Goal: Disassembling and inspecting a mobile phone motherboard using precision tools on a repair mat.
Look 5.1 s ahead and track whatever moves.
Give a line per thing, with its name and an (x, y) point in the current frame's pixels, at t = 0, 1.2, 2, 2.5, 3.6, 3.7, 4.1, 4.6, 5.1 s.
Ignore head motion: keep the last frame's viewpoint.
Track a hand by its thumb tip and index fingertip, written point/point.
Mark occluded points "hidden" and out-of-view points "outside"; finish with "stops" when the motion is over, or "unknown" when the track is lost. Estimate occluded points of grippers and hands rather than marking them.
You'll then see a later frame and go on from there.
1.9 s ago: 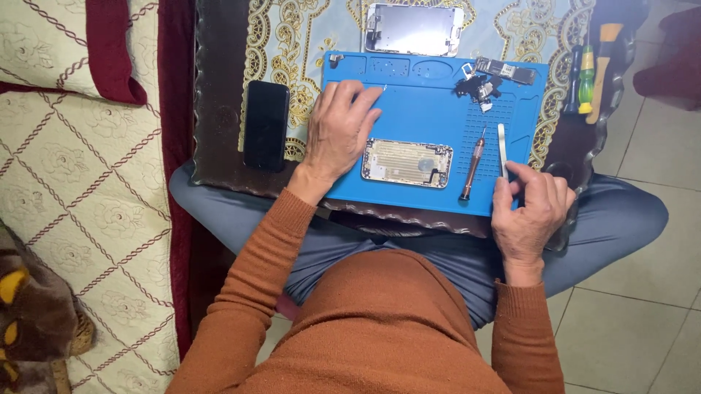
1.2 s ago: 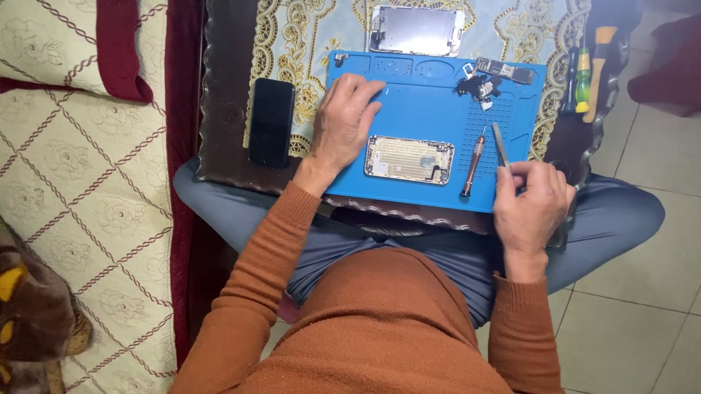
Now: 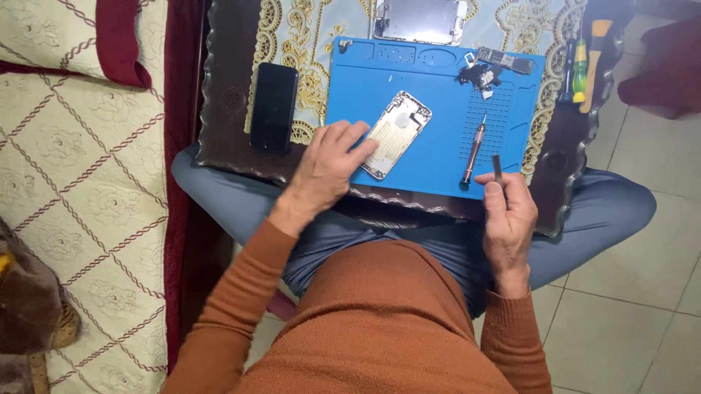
metal tweezers: (497, 170) (419, 103) (415, 94) (431, 110) (431, 110) (430, 110) (428, 108) (430, 113) (433, 115)
tiny silver bracket: (390, 78) (390, 78) (390, 78) (390, 78) hidden hidden (394, 91) (399, 94) hidden
left hand: (372, 155)/(375, 138) (423, 164)/(419, 168) (398, 139)/(402, 136) (386, 86)/(386, 85) (377, 91)/(392, 93) (377, 92)/(391, 94) (382, 96)/(387, 93) (393, 91)/(393, 93) (400, 90)/(395, 91)
right hand: (490, 183)/(478, 181) (422, 108)/(420, 96) (421, 96)/(414, 88) (433, 112)/(427, 101) (424, 112)/(419, 102) (425, 112)/(418, 102) (424, 108)/(417, 100) (428, 115)/(422, 107) (433, 117)/(427, 108)

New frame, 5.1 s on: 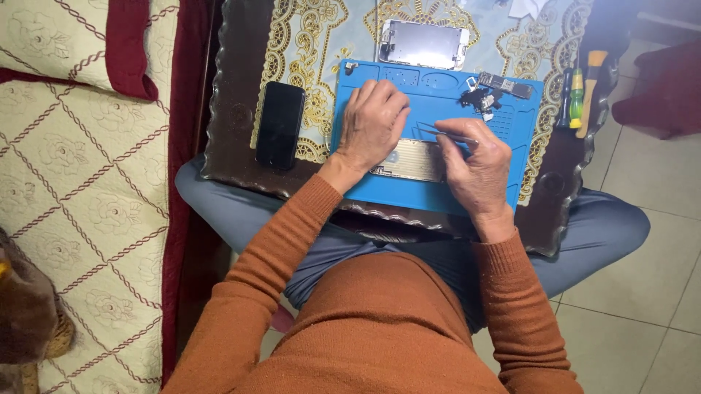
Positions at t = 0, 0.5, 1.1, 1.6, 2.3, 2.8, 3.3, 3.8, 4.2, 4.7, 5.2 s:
metal tweezers: (441, 132) (444, 123) (431, 116) (429, 116) (435, 126) (434, 148) (429, 145) (427, 143) (428, 143) (429, 144) (518, 194)
tiny silver bracket: hidden hidden (406, 111) (406, 111) (415, 121) (415, 143) hidden hidden hidden hidden hidden
left hand: (407, 107)/(403, 108) (403, 107)/(404, 109) (382, 104)/(391, 103) (384, 107)/(392, 103) (388, 113)/(393, 111) (400, 135)/(400, 133) (401, 137)/(400, 135) (405, 141)/(403, 136) (406, 140)/(403, 138) (407, 140)/(404, 138) (375, 126)/(378, 123)
right hand: (441, 134)/(435, 126) (444, 125)/(438, 118) (437, 118)/(427, 114) (435, 116)/(426, 114) (446, 127)/(437, 125) (445, 153)/(438, 148) (438, 149)/(432, 146) (438, 148)/(431, 146) (438, 149)/(431, 146) (439, 150)/(433, 146) (519, 179)/(503, 165)

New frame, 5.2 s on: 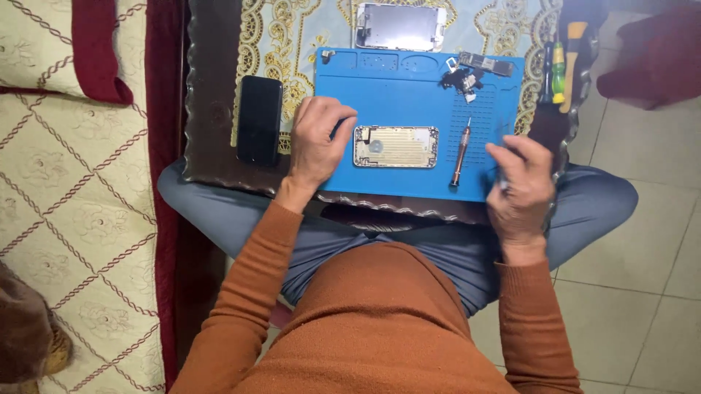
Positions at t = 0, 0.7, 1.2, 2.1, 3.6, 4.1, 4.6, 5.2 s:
metal tweezers: (503, 175) (493, 127) stops
copper precision screwdriver: (460, 154) (459, 153) (452, 139) (435, 134) (427, 130) (414, 112) (419, 113) (418, 121)
left hand: (355, 117)/(358, 114) (352, 120)/(353, 117) (351, 110)/(354, 106) (346, 93)/(345, 79) (350, 94)/(349, 82) (348, 93)/(349, 82) (353, 95)/(358, 90) (365, 96)/(375, 108)
right hand: (504, 160)/(487, 146) (453, 177)/(457, 142) (464, 148)/(455, 137) (447, 141)/(442, 135) (437, 134)/(433, 127) (425, 121)/(415, 109) (439, 121)/(429, 111) (440, 126)/(430, 120)

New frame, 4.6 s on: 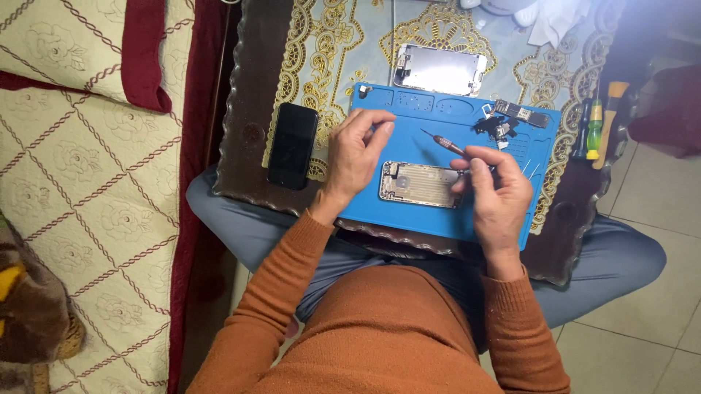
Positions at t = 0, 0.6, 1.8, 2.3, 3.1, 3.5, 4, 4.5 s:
copper precision screwdriver: (456, 150) (453, 159) (453, 160) (453, 162) (452, 162) (454, 161) (460, 165) (453, 169)
left hand: (389, 124)/(395, 119) (401, 126)/(410, 137) (408, 134)/(408, 137) (402, 129)/(406, 135) (403, 131)/(405, 139) (403, 131)/(407, 141) (401, 135)/(405, 139) (408, 152)/(408, 147)
right hand: (474, 161)/(466, 149) (475, 166)/(466, 158) (468, 166)/(463, 155) (466, 169)/(462, 158) (465, 169)/(460, 160) (478, 166)/(470, 158) (487, 170)/(478, 163) (463, 172)/(457, 169)

